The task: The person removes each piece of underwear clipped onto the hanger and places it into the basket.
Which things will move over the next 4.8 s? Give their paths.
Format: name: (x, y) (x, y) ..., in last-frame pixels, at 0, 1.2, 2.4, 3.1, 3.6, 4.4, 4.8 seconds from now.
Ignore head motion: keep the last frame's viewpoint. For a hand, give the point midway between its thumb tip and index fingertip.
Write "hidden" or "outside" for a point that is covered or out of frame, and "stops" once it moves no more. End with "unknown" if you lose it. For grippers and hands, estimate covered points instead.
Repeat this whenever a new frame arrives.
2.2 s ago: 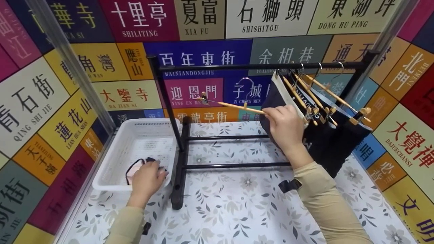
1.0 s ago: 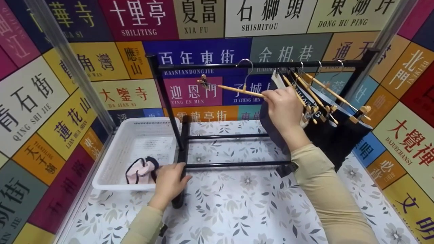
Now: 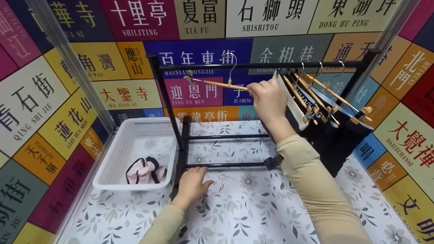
left hand: (214, 171) (224, 173) (223, 169) (222, 163) (221, 158) (219, 152) (219, 150)
right hand: (253, 85) (248, 95) (269, 102) (295, 98) (301, 101) (308, 104) (312, 105)

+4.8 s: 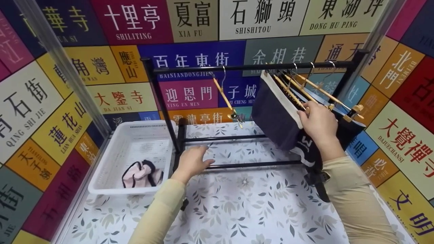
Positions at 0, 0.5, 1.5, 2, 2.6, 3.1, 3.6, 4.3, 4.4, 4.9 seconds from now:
wooden clip hanger: (288, 93) (288, 92) (274, 108) (263, 126) (250, 141) (240, 153) (238, 156) (235, 154) (234, 154) (232, 155)
navy underwear with beige waistband: (275, 118) (276, 120) (264, 134) (258, 146) (249, 156) (242, 165) (242, 168) (236, 168) (235, 168) (233, 168)
left hand: (215, 151) (215, 144) (206, 139) (201, 148) (202, 144) (210, 146) (210, 151) (204, 151) (203, 151) (199, 153)
right hand: (305, 105) (310, 102) (300, 117) (291, 133) (279, 145) (271, 152) (270, 154) (266, 152) (265, 152) (262, 151)

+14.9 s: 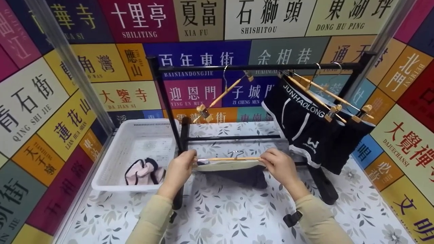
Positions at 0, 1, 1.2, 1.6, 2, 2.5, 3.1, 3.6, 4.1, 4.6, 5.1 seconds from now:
wooden clip hanger: (234, 159) (234, 158) (233, 157) (231, 150) (230, 151) (230, 152) (230, 152) stops
navy underwear with beige waistband: (234, 171) (234, 171) (232, 170) (230, 164) (229, 164) (230, 167) stops
left hand: (201, 153) (200, 153) (199, 150) (197, 143) (197, 144) (195, 146) (198, 146) (199, 147) (200, 150) (201, 150) (196, 150)

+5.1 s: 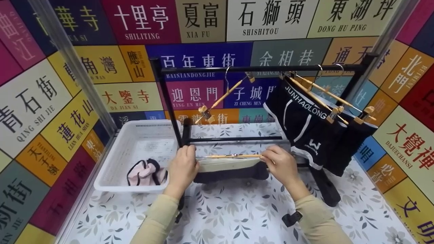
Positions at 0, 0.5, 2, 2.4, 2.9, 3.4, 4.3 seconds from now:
navy underwear with beige waistband: (231, 170) (240, 180) stops
left hand: (197, 151) (195, 151) (218, 155) (216, 155) stops

